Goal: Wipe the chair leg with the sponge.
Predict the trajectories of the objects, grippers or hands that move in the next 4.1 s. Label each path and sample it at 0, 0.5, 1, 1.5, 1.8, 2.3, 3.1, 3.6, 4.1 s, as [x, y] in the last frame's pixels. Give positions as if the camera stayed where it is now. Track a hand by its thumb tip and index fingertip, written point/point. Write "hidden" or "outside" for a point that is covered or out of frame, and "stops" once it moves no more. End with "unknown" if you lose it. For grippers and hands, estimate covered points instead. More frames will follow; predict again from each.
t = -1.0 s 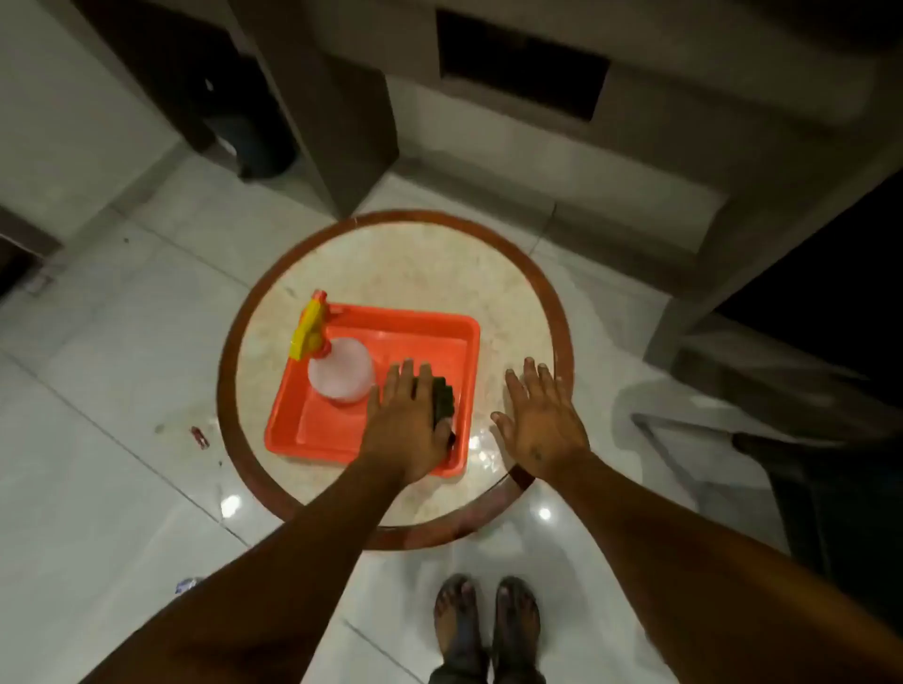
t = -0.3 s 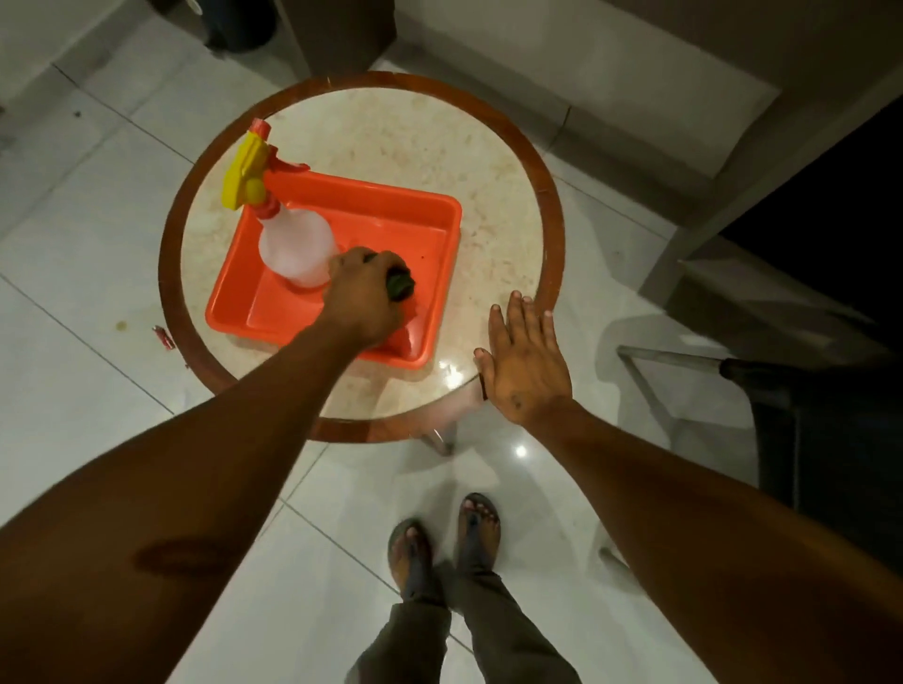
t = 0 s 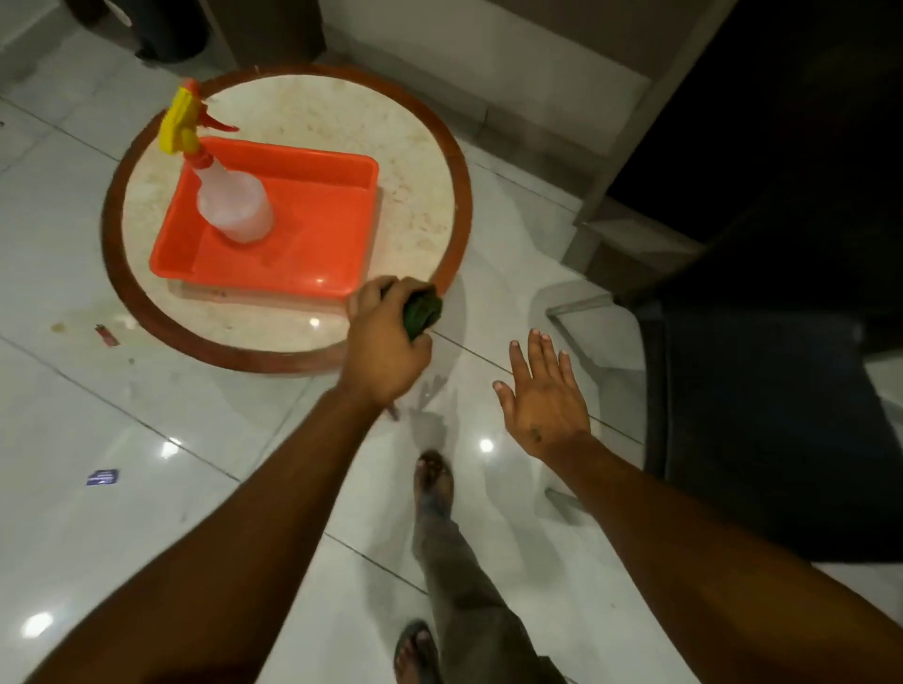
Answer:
dark green sponge: [419, 310] [570, 531] [572, 493] [578, 496] [633, 521] [604, 510] [620, 523] [593, 441] [587, 322]
left hand: [422, 344]/[423, 293] [577, 537]/[567, 506] [563, 487]/[570, 484] [576, 481]/[582, 486] [621, 504]/[630, 502] [589, 494]/[594, 489] [609, 505]/[617, 499] [587, 420]/[592, 416] [584, 307]/[583, 305]
right hand: [498, 381]/[517, 339] [645, 483]/[665, 439] [648, 483]/[668, 437] [648, 485]/[671, 439] [644, 486]/[671, 440] [644, 488]/[670, 439] [638, 486]/[669, 435] [634, 376]/[665, 341] [637, 333]/[672, 300]

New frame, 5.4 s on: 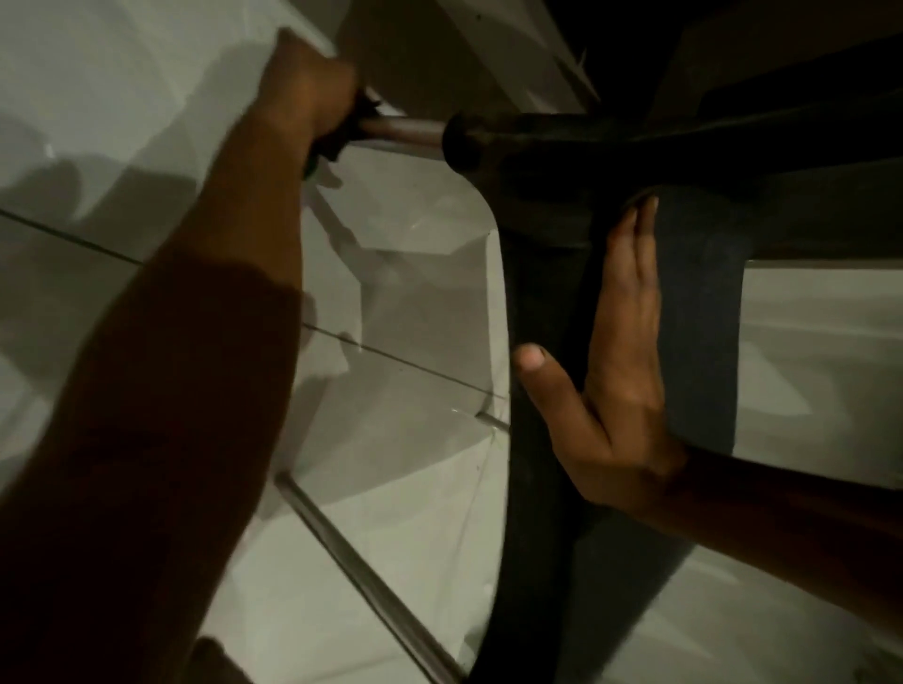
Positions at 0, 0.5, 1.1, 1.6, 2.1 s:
dark green sponge: hidden [446, 131] [384, 133] [333, 141] hidden

